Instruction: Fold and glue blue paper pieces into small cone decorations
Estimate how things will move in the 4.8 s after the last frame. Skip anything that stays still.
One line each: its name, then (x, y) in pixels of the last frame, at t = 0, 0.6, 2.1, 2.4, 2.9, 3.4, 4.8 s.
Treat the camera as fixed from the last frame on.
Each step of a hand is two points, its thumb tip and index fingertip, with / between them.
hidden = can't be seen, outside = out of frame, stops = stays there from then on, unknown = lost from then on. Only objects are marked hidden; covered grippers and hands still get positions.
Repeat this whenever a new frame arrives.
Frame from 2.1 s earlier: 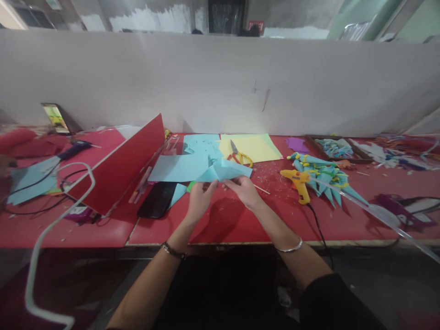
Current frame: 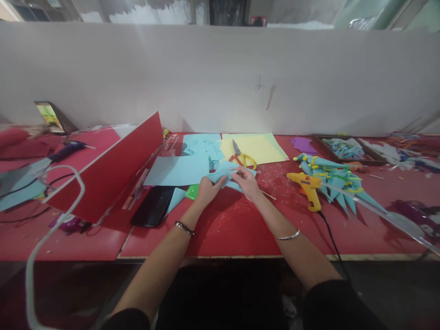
left hand: (226, 178)/(219, 187) (225, 176)/(222, 187) (223, 174)/(220, 181) (221, 173)/(218, 185) (219, 171)/(218, 180) (223, 173)/(222, 173) unknown
right hand: (232, 174)/(234, 175) (227, 181)/(232, 182) (224, 177)/(225, 181) (225, 176)/(223, 188) (225, 175)/(218, 191) (226, 175)/(222, 188) (226, 174)/(228, 179)

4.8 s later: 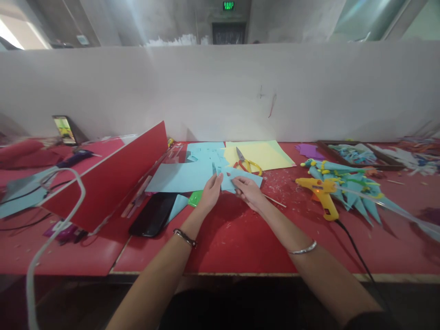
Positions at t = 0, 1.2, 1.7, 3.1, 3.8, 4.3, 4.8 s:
right hand: (231, 179)/(233, 185) (229, 183)/(229, 184) (232, 178)/(229, 179) (229, 181)/(235, 196) (228, 182)/(233, 191) (234, 177)/(234, 184) (223, 193)/(222, 180)

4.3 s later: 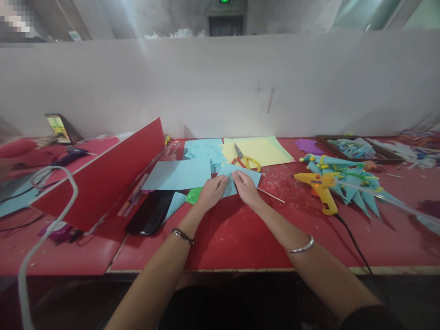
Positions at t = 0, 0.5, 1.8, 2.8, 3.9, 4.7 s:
small folded blue paper ornament: (229, 185) (217, 183) (224, 183) (226, 182) (223, 174) (227, 174)
left hand: (227, 177)/(221, 188) (215, 170)/(214, 181) (221, 170)/(214, 184) (226, 175)/(217, 185) (220, 173)/(222, 181) (232, 177)/(228, 186)
right hand: (231, 173)/(232, 180) (220, 189)/(220, 177) (227, 177)/(233, 181) (230, 173)/(235, 186) (229, 175)/(229, 180) (231, 176)/(233, 177)

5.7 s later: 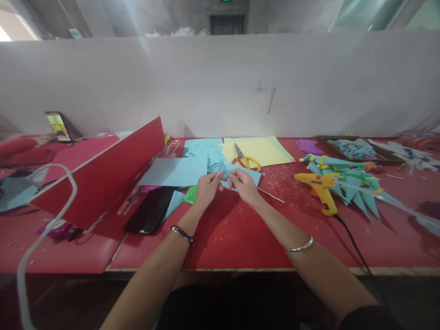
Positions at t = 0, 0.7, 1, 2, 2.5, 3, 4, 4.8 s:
small folded blue paper ornament: (224, 172) (221, 174) (221, 174) (218, 176) (222, 172) (221, 175) (215, 173) (216, 171)
blue paper square: (251, 175) (251, 175) (251, 175) (251, 175) (251, 175) (251, 175) (237, 180) (235, 177)
left hand: (223, 172)/(223, 186) (225, 174)/(216, 184) (225, 174)/(216, 182) (215, 167)/(220, 175) (227, 174)/(219, 184) (220, 170)/(215, 182) (218, 167)/(219, 178) (215, 174)/(213, 184)
right hand: (229, 174)/(230, 179) (226, 178)/(228, 186) (224, 180)/(229, 188) (222, 181)/(227, 189) (227, 176)/(227, 183) (226, 178)/(226, 186) (246, 176)/(249, 162) (252, 174)/(243, 173)

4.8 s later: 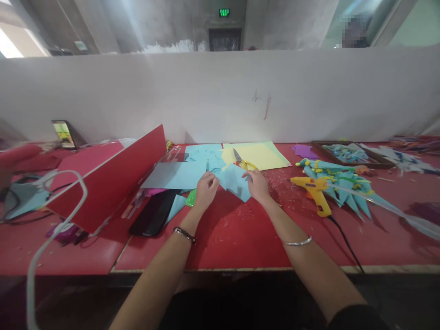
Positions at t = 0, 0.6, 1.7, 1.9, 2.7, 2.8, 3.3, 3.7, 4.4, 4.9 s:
small folded blue paper ornament: (216, 176) hidden (225, 185) stops
blue paper square: (234, 182) (243, 197) (252, 228) (253, 233) (250, 226) stops
left hand: (216, 179)/(213, 188) (221, 187)/(223, 181) (237, 227)/(243, 211) (239, 238)/(244, 217) (246, 243)/(244, 216) (246, 243)/(243, 216) (246, 245)/(242, 216) (245, 246)/(241, 216) (243, 247)/(239, 213) (244, 253)/(239, 217)
right hand: (251, 178)/(242, 177) (267, 211)/(254, 191) (273, 239)/(266, 243) (268, 241)/(267, 248) (249, 221)/(254, 227) (248, 220)/(254, 226) stops

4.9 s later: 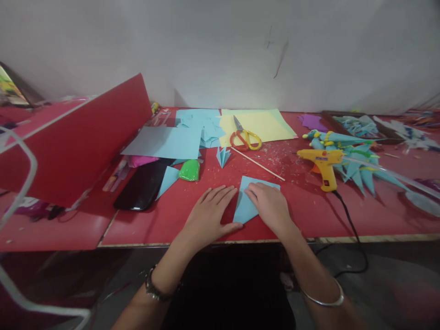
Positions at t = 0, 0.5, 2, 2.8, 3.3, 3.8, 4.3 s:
blue paper square: (248, 199) (249, 198) (255, 197) (255, 197) (257, 196) (248, 213) (254, 201)
left hand: (242, 226)/(238, 190) (240, 225)/(243, 204) (233, 235)/(244, 196) (231, 237)/(241, 191) (248, 230)/(253, 199) (226, 206)/(235, 208) (221, 195)/(230, 193)
right hand: (247, 190)/(251, 197) (246, 191)/(250, 196) (248, 239)/(233, 231) (292, 207)/(278, 200) (285, 214)/(276, 202) (277, 213)/(269, 196) (280, 199)/(261, 188)

